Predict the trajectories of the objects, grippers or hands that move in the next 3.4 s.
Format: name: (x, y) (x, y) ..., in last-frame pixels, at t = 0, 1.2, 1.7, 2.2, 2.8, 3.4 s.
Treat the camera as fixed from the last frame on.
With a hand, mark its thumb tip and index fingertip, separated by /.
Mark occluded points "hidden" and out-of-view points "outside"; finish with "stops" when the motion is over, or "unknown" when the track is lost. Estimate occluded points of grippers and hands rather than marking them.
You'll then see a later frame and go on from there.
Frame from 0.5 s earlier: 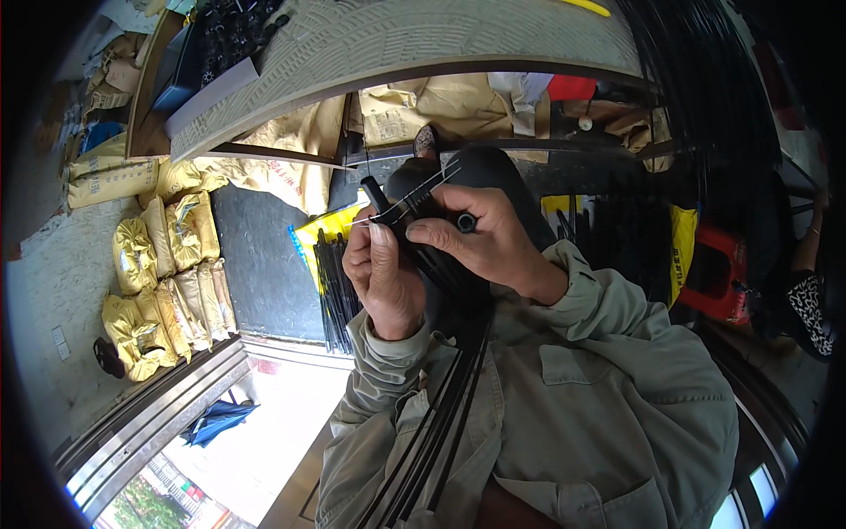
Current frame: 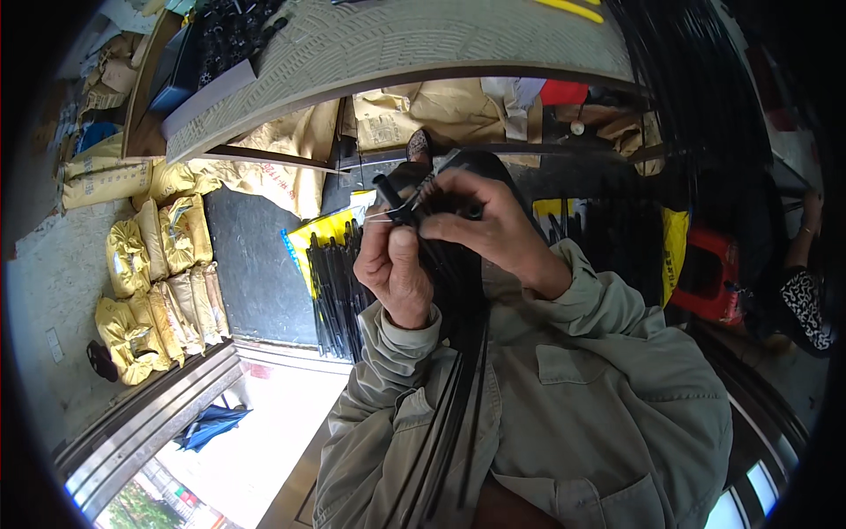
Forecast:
bundle of black umbrella ribs with wired hub: (469, 321) (453, 330) (448, 330) (464, 335) stops
black plastic umbrella runner tube: (472, 210) (388, 149) (386, 156) (337, 184) (318, 202) (325, 201)
left hand: (393, 229)/(396, 200) (425, 210)/(409, 180) (403, 227)/(400, 199) (357, 242)/(369, 201) (340, 254)/(358, 200) (333, 267)/(358, 213)
right hand: (428, 218)/(424, 202) (370, 176)/(364, 119) (394, 186)/(399, 104) (396, 234)/(397, 222) (385, 249)/(384, 243) (386, 249)/(375, 248)

